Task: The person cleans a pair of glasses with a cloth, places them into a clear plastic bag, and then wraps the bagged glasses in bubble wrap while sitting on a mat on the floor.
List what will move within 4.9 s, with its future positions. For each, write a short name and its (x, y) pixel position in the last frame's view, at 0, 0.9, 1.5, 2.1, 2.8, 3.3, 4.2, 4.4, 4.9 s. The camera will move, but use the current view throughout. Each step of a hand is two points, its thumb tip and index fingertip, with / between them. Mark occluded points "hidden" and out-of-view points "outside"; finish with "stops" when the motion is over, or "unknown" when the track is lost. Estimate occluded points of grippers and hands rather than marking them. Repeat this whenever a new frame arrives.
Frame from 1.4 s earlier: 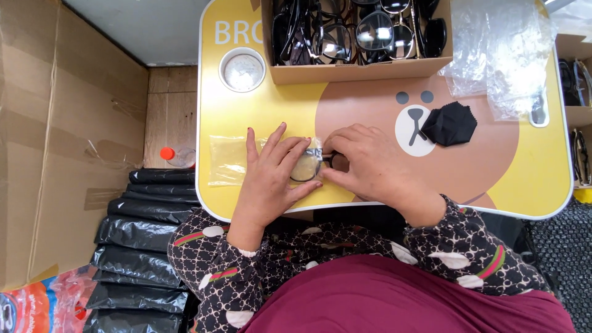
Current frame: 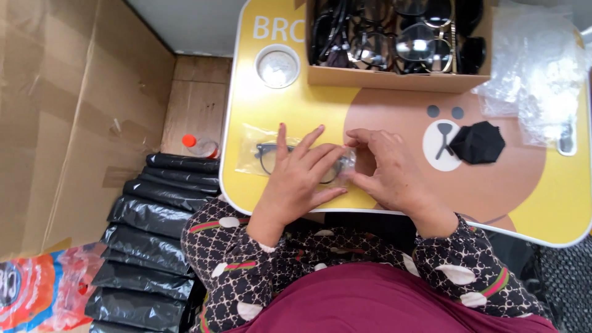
black-framed glasses: (301, 162) (319, 155) (353, 183) (344, 180) (350, 169) (348, 167) (352, 168) (353, 169) (355, 172)
clear plastic zip bag: (296, 158) (330, 157) (356, 179) (341, 177) (348, 162) (346, 161) (350, 163) stops
left hand: (349, 188)/(348, 148) (309, 148)/(309, 124) (336, 181)/(320, 148) (340, 119)/(336, 119) (348, 130)/(341, 107) (338, 122)/(339, 107) (335, 120)/(334, 108) (334, 122)/(331, 109) (335, 123)/(335, 100)
right hand: (344, 175)/(348, 134) (385, 147)/(388, 118) (386, 146)/(398, 93) (370, 134)/(366, 84) (371, 128)/(374, 87) (370, 127)/(373, 88) (374, 129)/(373, 95) (372, 126)/(371, 95) (366, 122)/(366, 119)

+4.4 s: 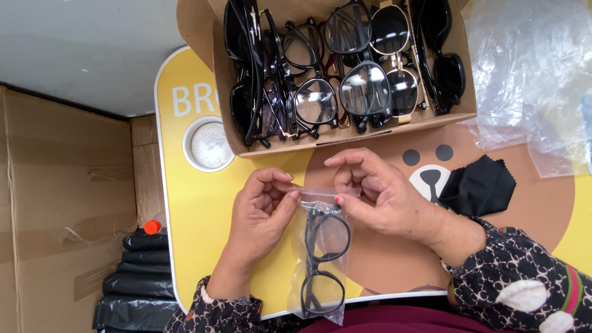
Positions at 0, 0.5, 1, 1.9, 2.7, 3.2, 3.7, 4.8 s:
black-framed glasses: (324, 264) (326, 268) (319, 229) (346, 210) stops
clear plastic zip bag: (321, 255) (323, 260) (323, 221) (355, 209) stops
black bubble wrap sheet: outside outside outside outside outside (591, 251) outside (264, 283)
left hand: (295, 194)/(288, 179) (293, 200)/(287, 173) (255, 194)/(253, 177) outside outside outside outside outside/(209, 284)
right hand: (338, 199)/(328, 161) (328, 201)/(328, 195) (373, 182)/(351, 168) outside outside outside outside (407, 277)/(392, 234)

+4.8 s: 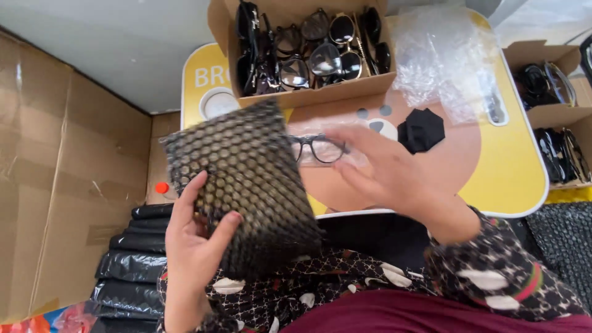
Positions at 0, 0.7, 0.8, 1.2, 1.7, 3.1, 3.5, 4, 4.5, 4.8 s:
black-framed glasses: (308, 148) (334, 154) (350, 149) (340, 143) (277, 162) (274, 155) (275, 157) hidden hidden hidden
clear plastic zip bag: (314, 147) (342, 151) (358, 146) (341, 133) (282, 159) (279, 152) (279, 154) (281, 154) stops
black bubble wrap sheet: (245, 190) (262, 205) (274, 202) (285, 198) (284, 186) (276, 184) (279, 182) (282, 178) stops
left hand: (235, 215)/(206, 176) (234, 177)/(231, 158) (248, 175)/(241, 147) (252, 157)/(252, 142) (213, 129)/(248, 128) (251, 157)/(244, 139) (247, 164)/(251, 149) (249, 156)/(253, 149) (250, 157)/(252, 157) (257, 157)/(253, 158)
right hand: (339, 162)/(328, 134) (357, 146)/(351, 139) (379, 144)/(371, 130) (375, 134)/(360, 120) (293, 148)/(287, 142) (293, 143)/(281, 112) (298, 141)/(293, 130) (308, 133)/(303, 130) (317, 135)/(312, 133) (310, 137)/(314, 134)

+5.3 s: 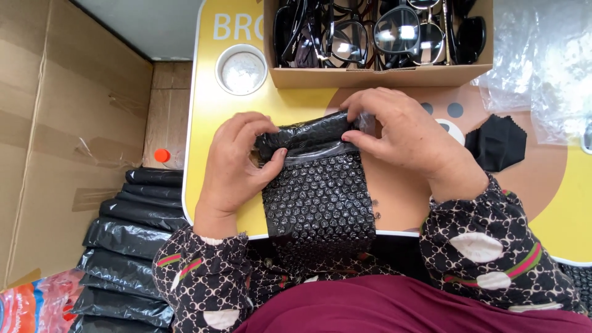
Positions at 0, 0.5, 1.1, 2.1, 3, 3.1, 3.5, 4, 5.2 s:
left hand: (282, 148)/(275, 131) (283, 147)/(278, 125) (287, 157)/(285, 145) (291, 182)/(295, 168) (337, 237)/(314, 196) (335, 237)/(315, 198) (332, 236)/(314, 197) (320, 228)/(296, 186) (300, 181)/(297, 140)
right hand: (347, 133)/(351, 120) (344, 131)/(336, 101) (349, 145)/(345, 133) (350, 187)/(343, 164) (345, 184)/(335, 163) (345, 181)/(334, 161) (344, 181)/(332, 160) (348, 183)/(346, 169) (361, 179)/(364, 132)

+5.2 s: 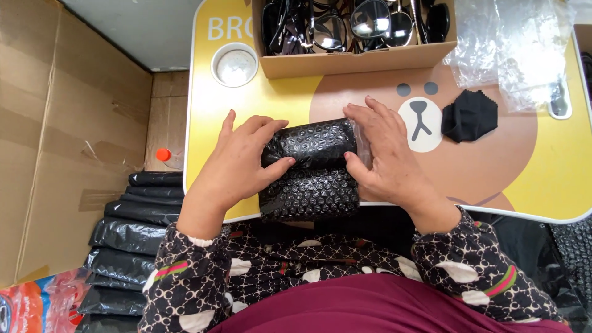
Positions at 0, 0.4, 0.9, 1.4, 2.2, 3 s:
black bubble wrap sheet: (309, 165) (311, 166) (312, 173) (311, 177) (315, 171) (331, 170)
left hand: (290, 160)/(286, 124) (290, 158)/(293, 114) (292, 155)/(297, 133) (298, 184)/(303, 168) (289, 161)/(293, 123) (299, 171)/(307, 148)
right hand: (347, 156)/(346, 111) (348, 152)/(360, 101) (344, 149)/(353, 136) (353, 171)/(351, 169) (348, 157)/(348, 115) (358, 164)/(352, 137)

